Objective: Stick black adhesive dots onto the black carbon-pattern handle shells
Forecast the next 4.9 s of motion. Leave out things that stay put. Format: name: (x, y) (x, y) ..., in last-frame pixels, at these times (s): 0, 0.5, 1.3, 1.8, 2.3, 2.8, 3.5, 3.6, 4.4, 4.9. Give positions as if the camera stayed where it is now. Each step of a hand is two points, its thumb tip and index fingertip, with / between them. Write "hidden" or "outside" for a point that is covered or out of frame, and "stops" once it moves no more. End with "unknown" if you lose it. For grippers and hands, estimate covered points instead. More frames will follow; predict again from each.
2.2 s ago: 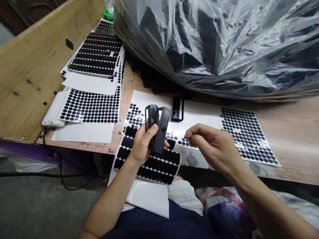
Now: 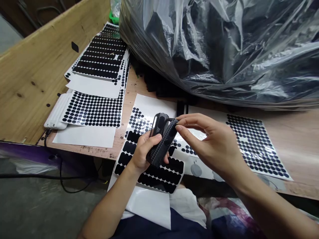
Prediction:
bunch of black carbon-pattern handle shells: (161, 137) (162, 138) (154, 130) (153, 127) (149, 123) (151, 124) (150, 124) (150, 124) (150, 124) (152, 124)
black carbon-pattern handle shell: (182, 108) (182, 108) (186, 131) (172, 138) (161, 138) (165, 137) stops
left hand: (162, 133)/(164, 140) (163, 134)/(165, 140) (160, 128)/(158, 124) (161, 130)/(158, 121) (158, 131)/(154, 121) (164, 130)/(157, 123) (163, 133)/(155, 123) (164, 133)/(155, 123) (166, 132)/(156, 123) (163, 131)/(158, 122)
right hand: (177, 126)/(175, 128) (174, 127)/(176, 112) (198, 140)/(187, 133) (177, 153)/(170, 152) (183, 157)/(180, 155) (189, 142)/(193, 145) (167, 140)/(172, 142) (166, 139)/(172, 142) (171, 131)/(179, 132) (181, 146)/(181, 151)

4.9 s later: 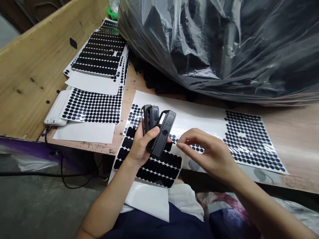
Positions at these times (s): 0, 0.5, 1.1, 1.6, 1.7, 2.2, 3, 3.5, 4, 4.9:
bunch of black carbon-pattern handle shells: (150, 119) (151, 119) (153, 120) (153, 120) (153, 120) (153, 120) (152, 119) (153, 120) (160, 114) hidden
black oblong adhesive pad: hidden (182, 135) (172, 127) (172, 127) (172, 127) (171, 128) (170, 126) hidden hidden hidden
left hand: (160, 125)/(156, 118) (160, 128)/(157, 122) (160, 130)/(157, 124) (161, 130)/(157, 125) (161, 130)/(157, 124) (162, 131)/(158, 125) (161, 129)/(157, 123) (164, 131)/(155, 119) (168, 127)/(167, 116) (178, 142)/(172, 129)
right hand: (178, 140)/(178, 145) (185, 133)/(187, 135) (175, 122)/(178, 125) (174, 123)/(177, 125) (174, 122)/(177, 126) (171, 122)/(175, 124) (174, 122)/(177, 111) (168, 121)/(165, 111) (173, 122)/(166, 125) (292, 211)/(272, 180)

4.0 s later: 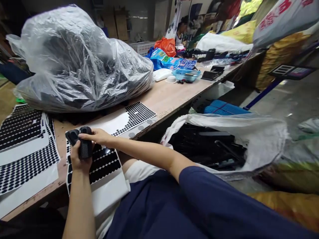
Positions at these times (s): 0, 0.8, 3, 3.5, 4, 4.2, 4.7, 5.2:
pile of black handle shells: hidden hidden (81, 137) (83, 137) (81, 139) (80, 139) (76, 143) (70, 146)
left hand: (81, 140)/(83, 136) (93, 143)/(95, 140) (97, 148)/(100, 146) (98, 149)/(102, 145) (97, 148)/(102, 145) (94, 147)/(100, 146) (90, 144)/(98, 146) (92, 143)/(96, 145)
right hand: (74, 136)/(82, 140) (145, 132)/(144, 127) (74, 122)/(76, 119) (76, 120)/(77, 117) unknown

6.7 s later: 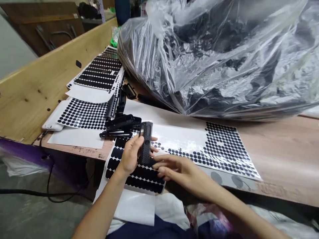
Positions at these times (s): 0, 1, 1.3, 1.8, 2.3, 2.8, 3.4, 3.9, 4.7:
black carbon-pattern handle shell: (146, 143) (145, 143) (145, 143) (145, 143) (139, 139) (144, 144) stops
black oblong adhesive pad: hidden hidden hidden hidden (155, 149) (151, 134) (146, 133) stops
left hand: (145, 135)/(153, 139) (143, 136)/(151, 137) (143, 136)/(151, 136) (142, 136)/(151, 134) (138, 133)/(146, 138) (141, 137)/(152, 145) (141, 137)/(153, 146) (141, 137)/(153, 146) (141, 137)/(149, 148)
right hand: (159, 162)/(154, 160) (143, 140)/(150, 145) (141, 141)/(148, 144) (144, 141)/(149, 145) (155, 149)/(154, 151) (152, 129)/(157, 133) (146, 129)/(152, 131) (144, 128)/(151, 131) (147, 129)/(147, 118)

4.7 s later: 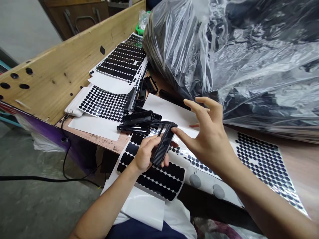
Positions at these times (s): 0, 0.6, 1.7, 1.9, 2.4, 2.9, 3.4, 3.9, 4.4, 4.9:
black carbon-pattern handle shell: (162, 143) (155, 136) (157, 129) (157, 129) (156, 129) (156, 129) (155, 129) (155, 129) (152, 128) (158, 128)
black carbon-pattern handle shell: hidden (186, 124) (166, 144) (166, 145) (165, 145) (164, 144) (164, 144) (164, 145) (159, 142) (164, 147)
black adhesive dot: hidden hidden hidden (185, 152) (170, 146) (169, 144) (167, 144) (166, 145) (161, 141) hidden
left hand: (163, 136)/(169, 149) (156, 128)/(163, 127) (168, 135)/(166, 133) (167, 136)/(166, 133) (167, 136)/(164, 134) (166, 134)/(164, 134) (165, 133)/(164, 134) (165, 135)/(164, 135) (160, 134)/(162, 135) (162, 137)/(162, 139)
right hand: (172, 128)/(173, 116) (188, 133)/(184, 137) (181, 147)/(181, 150) (178, 145)/(180, 149) (166, 148)/(172, 148) (165, 145)/(172, 148) (162, 144)/(171, 148) (164, 143)/(170, 149) (168, 148)/(169, 149) (179, 134)/(181, 137)

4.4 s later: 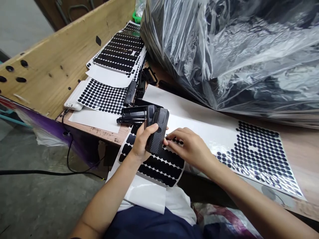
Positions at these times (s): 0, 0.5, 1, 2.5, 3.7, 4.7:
black carbon-pattern handle shell: (151, 118) (157, 118) (156, 118) (156, 121) (154, 123) (154, 118)
black carbon-pattern handle shell: (158, 131) (163, 136) (163, 135) (164, 136) (160, 141) (162, 122)
black carbon-pattern handle shell: hidden hidden hidden (133, 120) (168, 104) (171, 131)
left hand: (158, 122)/(161, 124) (161, 126)/(161, 129) (162, 125)/(161, 128) (172, 131)/(165, 127) (163, 133)/(165, 127) (166, 124)/(162, 116)
right hand: (167, 137)/(168, 139) (177, 121)/(180, 125) (173, 120)/(175, 123) (177, 122)/(175, 121) (189, 100)/(192, 105) (172, 99)/(178, 107)

